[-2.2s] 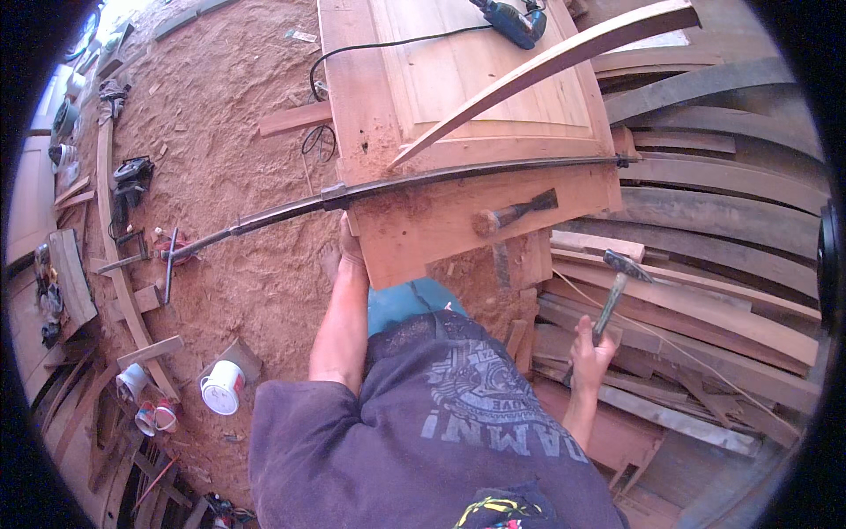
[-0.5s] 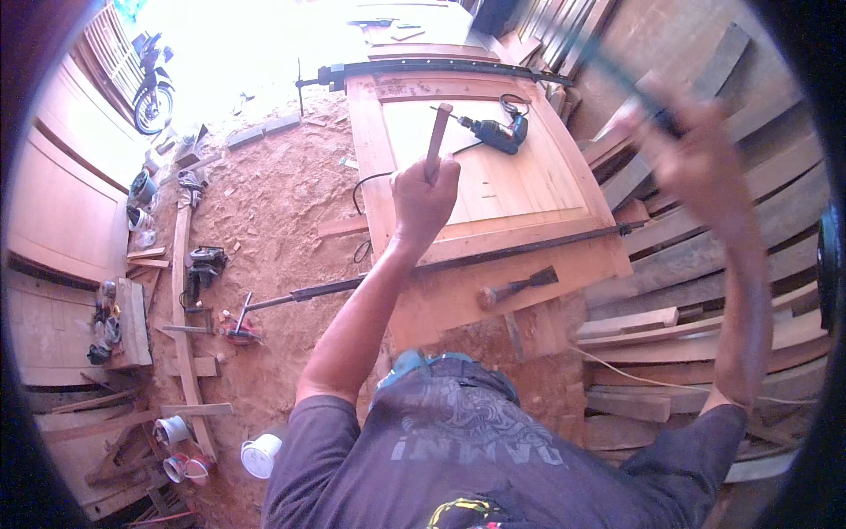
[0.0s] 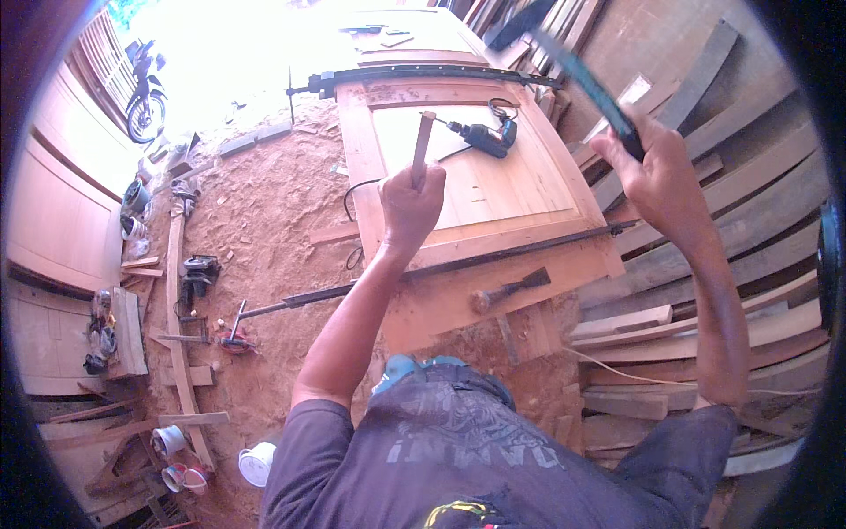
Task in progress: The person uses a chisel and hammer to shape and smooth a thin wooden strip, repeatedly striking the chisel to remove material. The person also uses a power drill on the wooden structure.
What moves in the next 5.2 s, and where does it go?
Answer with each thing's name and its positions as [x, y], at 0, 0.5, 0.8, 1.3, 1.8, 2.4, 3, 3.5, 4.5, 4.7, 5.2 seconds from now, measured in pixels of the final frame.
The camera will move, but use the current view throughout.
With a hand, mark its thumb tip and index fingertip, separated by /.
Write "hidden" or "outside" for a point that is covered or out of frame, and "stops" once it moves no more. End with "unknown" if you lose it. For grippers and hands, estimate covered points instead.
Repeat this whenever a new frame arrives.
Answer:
hammer with green and black handle: [579, 75] [585, 127] [587, 153] [616, 329] [592, 327] [604, 268] [554, 82] [698, 154] [582, 172] [648, 257] [593, 352]
thin pointed wooden strip: [418, 172] [429, 167] [409, 176] [438, 184] [438, 184] [438, 184] [419, 169] [420, 173] [413, 174] [415, 182] [415, 182]
left hand: [435, 161]/[427, 188] [434, 166]/[426, 191] [429, 165]/[417, 189] [375, 308]/[398, 303] [387, 296]/[401, 290] [379, 306]/[391, 310] [449, 156]/[435, 187] [429, 167]/[420, 193] [435, 165]/[430, 181] [373, 254]/[380, 265] [371, 294]/[393, 285]

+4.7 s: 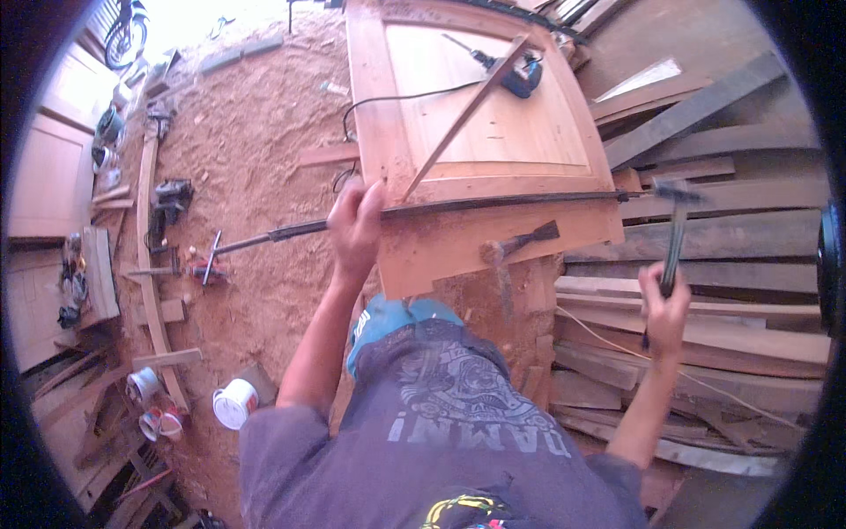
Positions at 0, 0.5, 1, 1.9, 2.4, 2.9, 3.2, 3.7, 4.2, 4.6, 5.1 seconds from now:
hammer with green and black handle: [675, 242] [597, 319] [522, 240] [558, 255] [602, 249] [596, 224] [609, 219] [551, 209] [582, 206] [591, 222] [547, 164]
wide chisel with frayed handle end: [522, 241] [522, 241] [522, 241] [521, 267] [494, 199] [448, 192] [449, 188] [443, 195] [446, 191] [434, 119] [581, 231]
thin pointed wooden strip: [467, 114] [467, 114] [467, 114] [467, 114] [467, 114] [467, 114] [467, 114] [467, 114] [467, 114] [471, 125] [591, 209]
left hand: [378, 185]/[384, 197] [360, 225]/[386, 216] [350, 239]/[379, 243] [521, 272]/[540, 240] [525, 209]/[519, 194] [479, 189]/[467, 180] [477, 184]/[466, 177] [472, 185]/[464, 179] [474, 188]/[468, 186] [456, 89]/[431, 67] [603, 239]/[618, 218]
right hand: [646, 271]/[650, 280] [572, 332]/[577, 339] [504, 251]/[512, 243] [548, 266]/[537, 253] [588, 254]/[578, 254] [594, 233]/[582, 237] [625, 216]/[607, 221] [582, 208]/[571, 227] [573, 221]/[563, 233] [585, 234]/[575, 241] [547, 181]/[549, 168]

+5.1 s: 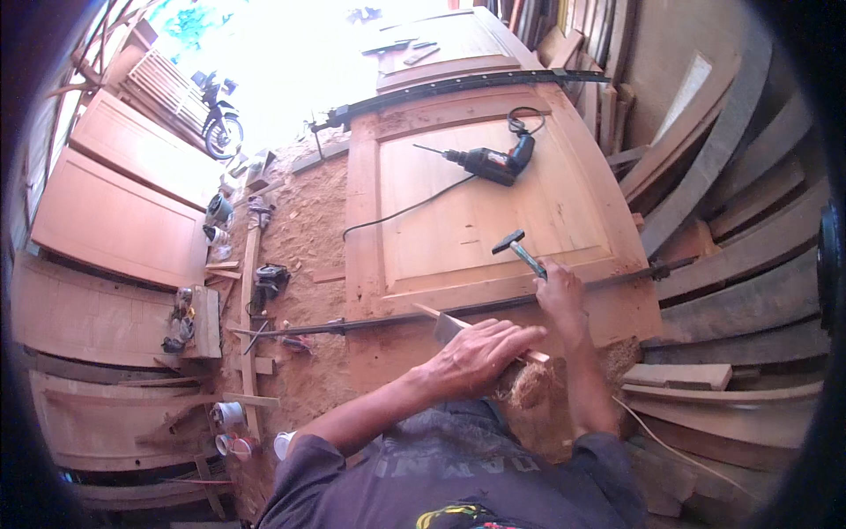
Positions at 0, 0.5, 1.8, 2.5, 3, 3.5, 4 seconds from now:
hammer with green and black handle: [533, 262] [530, 286] stops
wide chisel with frayed handle end: [486, 354] [486, 390] [502, 454] [460, 428] [448, 449] [399, 432] [392, 421]
thin pointed wooden strip: [478, 333] [485, 359] hidden [361, 437] [391, 449] [393, 444] [398, 440]
left hand: [521, 363]/[534, 338] [514, 427]/[525, 412] [393, 407]/[394, 405] [359, 448]/[375, 454] [387, 436]/[408, 444] [389, 430]/[406, 441] [397, 430]/[413, 445]
right hand: [538, 280]/[544, 264] [499, 367]/[502, 367] [490, 443]/[494, 448] [447, 465]/[458, 438] [445, 486]/[458, 457] [405, 455]/[407, 433] [400, 446]/[403, 426]

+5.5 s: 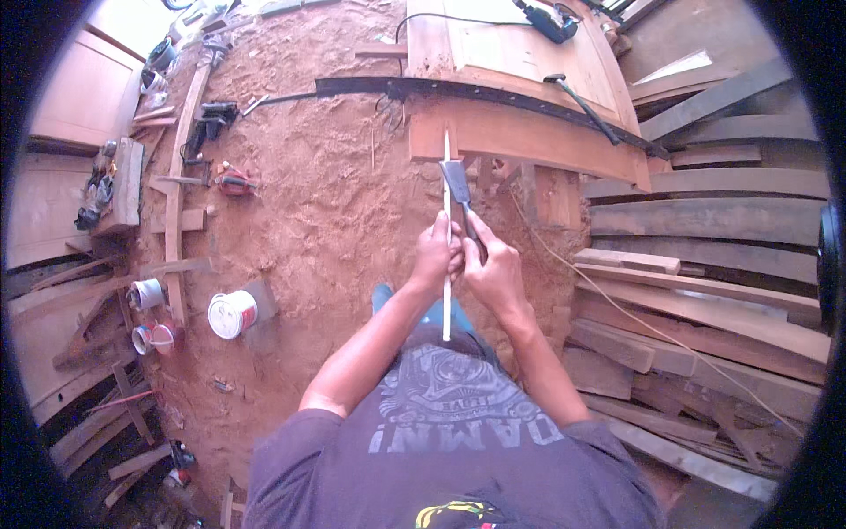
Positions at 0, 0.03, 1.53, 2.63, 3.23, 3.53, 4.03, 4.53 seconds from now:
wide chisel with frayed handle end: [467, 212] [465, 213] [471, 157] [461, 188] [463, 185] [461, 193] [469, 162] [459, 195]
right hand: [468, 225]/[472, 198] [467, 228]/[471, 202] [465, 179]/[468, 158] [460, 206]/[464, 179] [460, 203]/[465, 181] [462, 208]/[467, 181] [466, 193]/[470, 168] [459, 211]/[465, 186]

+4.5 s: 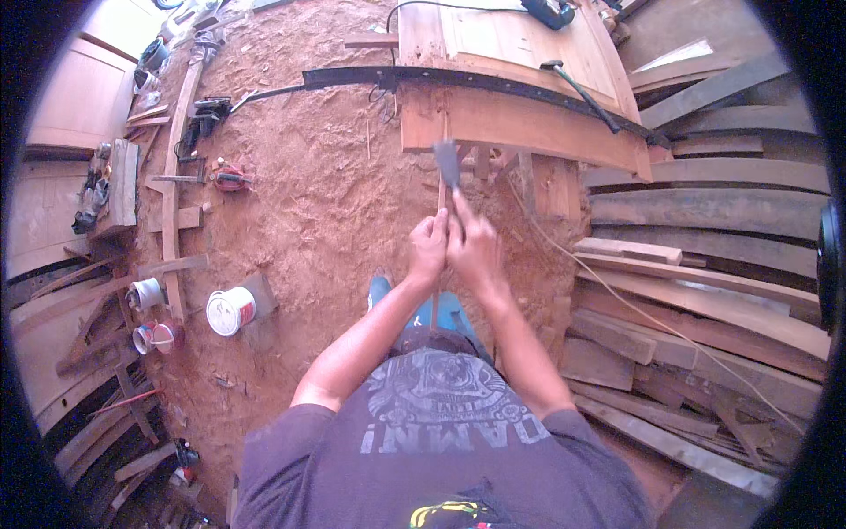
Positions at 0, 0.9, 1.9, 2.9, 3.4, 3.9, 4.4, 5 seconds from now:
wide chisel with frayed handle end: [455, 192] [453, 188] [455, 194] [464, 197] [466, 156] [456, 179] [528, 163] [542, 127]
thin pointed wooden strip: [440, 225] [438, 223] [440, 223] [441, 223] [440, 222] [436, 223] [390, 174] [272, 199]
left hand: [442, 210]/[447, 233] [437, 211]/[446, 230] [440, 211]/[451, 227] [442, 207]/[453, 222] [439, 205]/[447, 225] [442, 211]/[441, 225] [386, 181]/[402, 187] [274, 181]/[264, 144]
right hand: [456, 209]/[461, 182] [453, 205]/[458, 177] [456, 214]/[461, 188] [465, 214]/[473, 187] [460, 190]/[467, 165] [455, 198]/[461, 173] [524, 195]/[538, 179] [560, 143]/[562, 127]

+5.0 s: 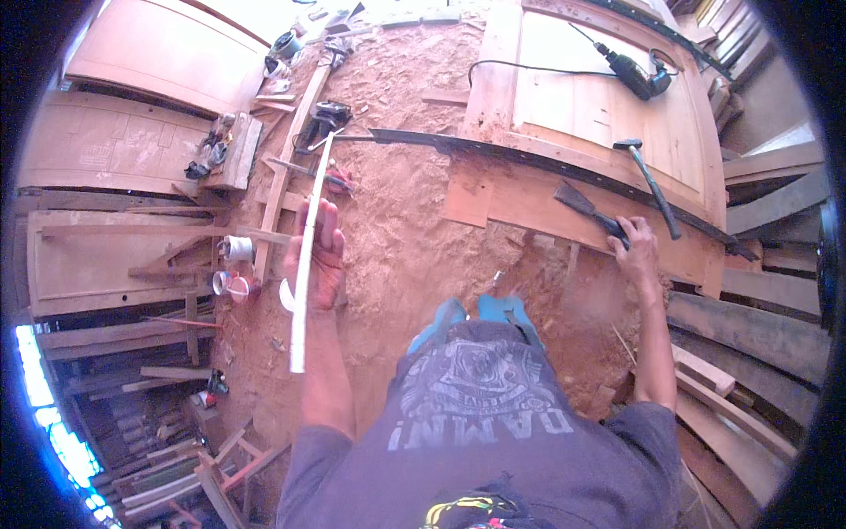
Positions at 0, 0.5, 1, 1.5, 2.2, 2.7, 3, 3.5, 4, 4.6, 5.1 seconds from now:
hammer with green and black handle: [650, 181] [641, 167] [690, 216] [663, 205] [672, 107] [665, 138] [680, 224] [678, 318] [697, 250] hidden [690, 264]
thin pointed wooden strip: [307, 245] [383, 106] [396, 112] [471, 97] [493, 118] [500, 123] [494, 121] [520, 128] stops
left hand: [307, 234]/[308, 203] [418, 124]/[421, 122] [434, 126]/[434, 126] [482, 141]/[484, 139] [494, 148]/[488, 144] [493, 150]/[488, 146] [496, 154]/[492, 149] [467, 187]/[473, 192] [476, 185]/[485, 186] [484, 184]/[493, 186] [475, 183]/[485, 187]
right hand: [617, 235]/[623, 217] [643, 191]/[655, 178] [681, 249]/[685, 243] [648, 252]/[657, 262] [722, 160]/[725, 152] [723, 195]/[732, 178] [757, 176]/[766, 166] [651, 359]/[656, 369] [665, 308]/[672, 316] unknown

